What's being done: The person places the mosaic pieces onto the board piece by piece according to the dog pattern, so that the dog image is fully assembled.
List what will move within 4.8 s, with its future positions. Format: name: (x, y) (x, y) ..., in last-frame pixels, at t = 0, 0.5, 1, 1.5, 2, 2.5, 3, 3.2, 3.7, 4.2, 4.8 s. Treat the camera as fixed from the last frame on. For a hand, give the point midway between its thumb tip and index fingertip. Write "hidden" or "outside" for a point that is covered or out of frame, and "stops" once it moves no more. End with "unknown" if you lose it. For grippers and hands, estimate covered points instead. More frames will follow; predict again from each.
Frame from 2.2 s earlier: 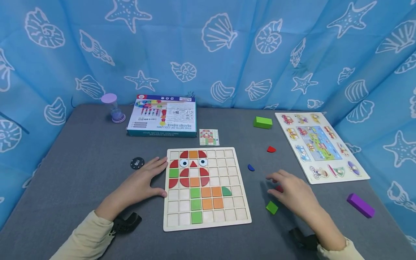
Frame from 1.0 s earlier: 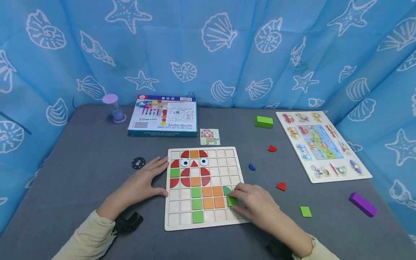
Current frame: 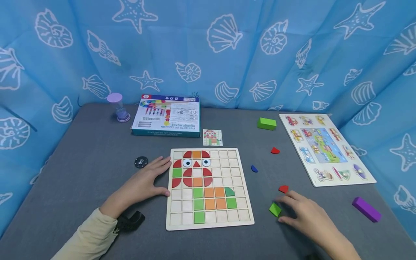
green square tile: (275, 209) (267, 207) (235, 214) stops
red quarter-circle tile: (275, 151) (275, 151) (275, 151) (275, 151) (275, 151) (275, 151) (270, 151) (269, 150) (223, 159) (215, 162) (215, 163)
right hand: (279, 211) (269, 210) (238, 217) (236, 218) (270, 158) (278, 151) (273, 151) (271, 152) (225, 161) (216, 164) (264, 165)

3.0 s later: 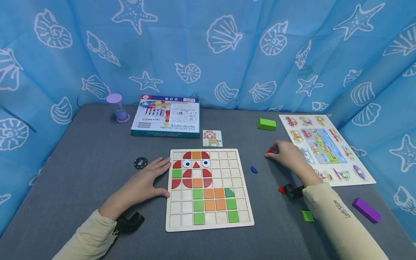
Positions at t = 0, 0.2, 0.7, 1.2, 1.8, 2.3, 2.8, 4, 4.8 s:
green square tile: (308, 216) (308, 216) (308, 216) (308, 216) (308, 216) (308, 216) (296, 209) (217, 173) (216, 172)
red quarter-circle tile: (270, 152) (269, 151) (222, 160) (215, 163) stops
right hand: (273, 152) (271, 153) (225, 162) (216, 165) (263, 166) (300, 208) (294, 211) (223, 173) (287, 193)

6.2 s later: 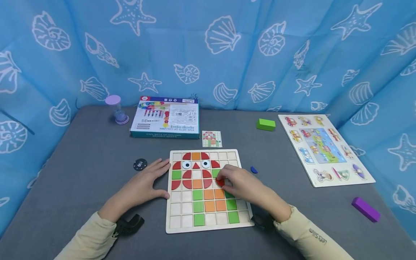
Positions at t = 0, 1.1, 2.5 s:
right hand: (223, 185) (257, 170) unknown

